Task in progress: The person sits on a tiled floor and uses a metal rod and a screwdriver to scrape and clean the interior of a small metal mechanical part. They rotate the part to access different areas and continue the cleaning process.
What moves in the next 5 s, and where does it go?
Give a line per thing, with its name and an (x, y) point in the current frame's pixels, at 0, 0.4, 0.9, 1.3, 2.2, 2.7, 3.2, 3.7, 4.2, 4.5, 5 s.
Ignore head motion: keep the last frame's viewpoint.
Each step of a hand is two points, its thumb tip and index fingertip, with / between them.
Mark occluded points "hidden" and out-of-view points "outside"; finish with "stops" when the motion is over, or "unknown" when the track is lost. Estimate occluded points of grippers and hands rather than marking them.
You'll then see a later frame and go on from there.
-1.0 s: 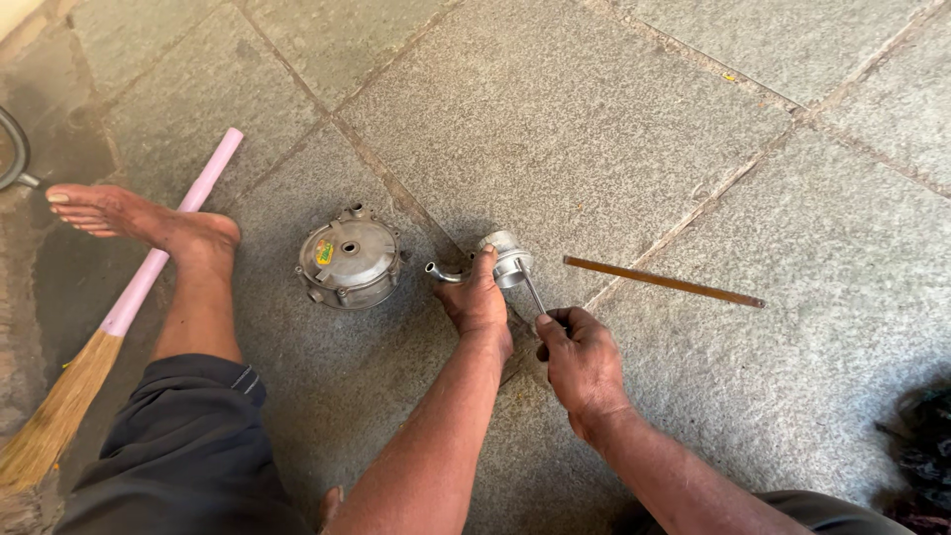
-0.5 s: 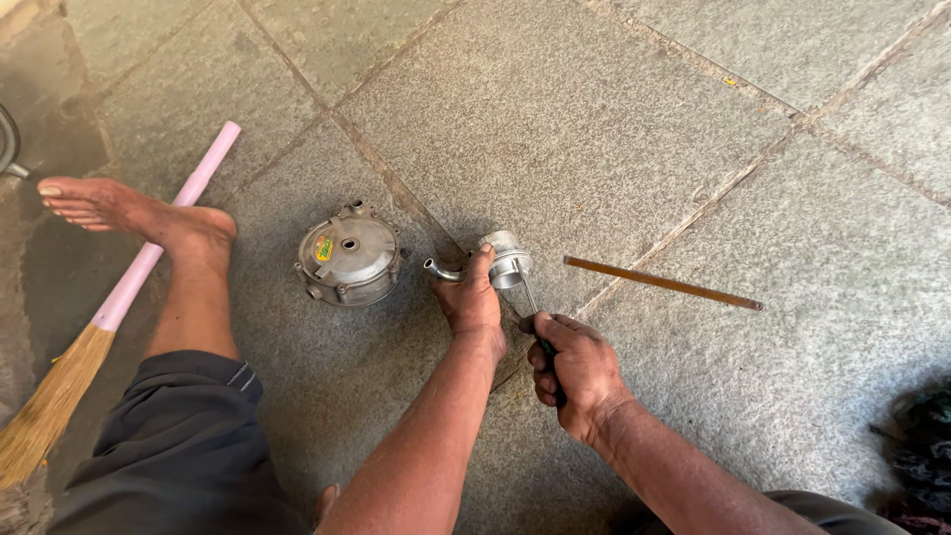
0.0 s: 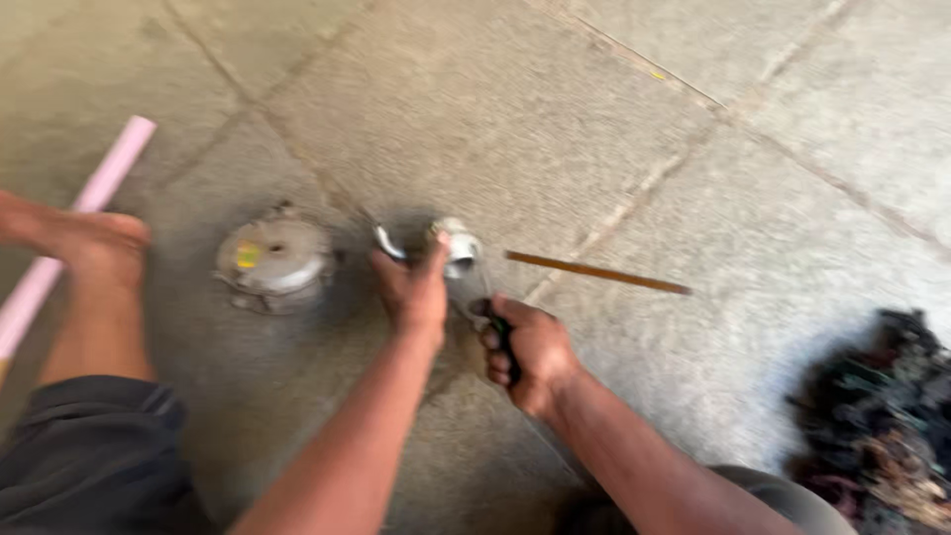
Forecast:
small metal part with curved pipe: (444, 248) (457, 229) (449, 255) (454, 251) (457, 251) (458, 253) (459, 255) (456, 259) (444, 255) (452, 235) (457, 242)
screwdriver with dark green handle: (495, 315) (503, 297) (503, 309) (539, 280) (522, 277) (519, 284) (524, 281) (511, 292) (497, 290) (520, 283) (528, 273)
left hand: (443, 237)/(397, 247) (468, 214)/(447, 209) (469, 224)/(457, 239) (448, 212)/(459, 235) (450, 213)/(461, 229) (453, 213)/(465, 236) (455, 214)/(465, 236) (458, 216)/(465, 240) (444, 222)/(449, 240) (456, 231)/(448, 222) (459, 241)/(453, 225)
right hand: (501, 297)/(478, 315) (513, 283)/(483, 297) (493, 314)/(500, 312) (527, 284)/(527, 279) (515, 287)/(514, 267) (511, 284)/(532, 281) (513, 287)/(525, 279) (510, 288)/(500, 305) (491, 294)/(493, 298) (519, 285)/(519, 279) (526, 282)/(520, 263)

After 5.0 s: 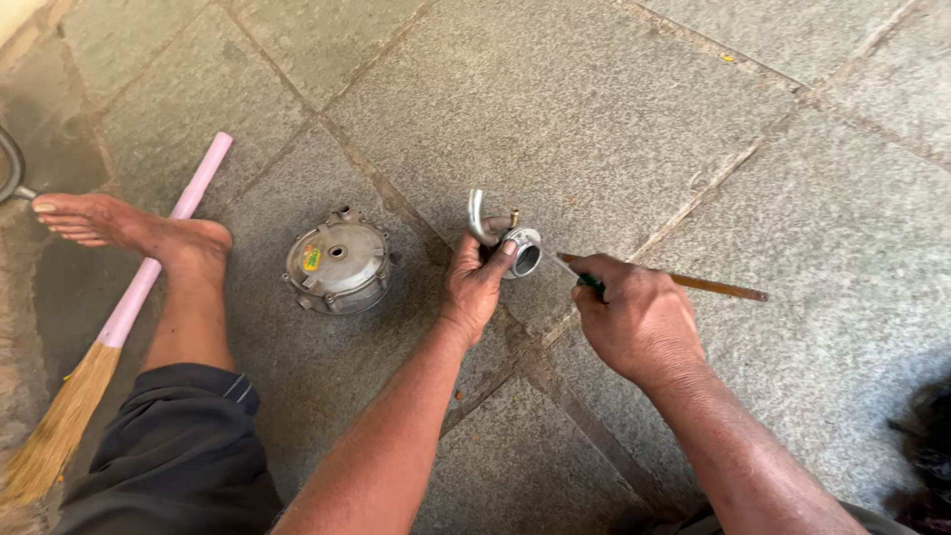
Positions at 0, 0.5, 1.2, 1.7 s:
right hand: (583, 287)/(576, 267) (579, 289)/(575, 267) (565, 288)/(567, 265) (580, 277)/(565, 306)

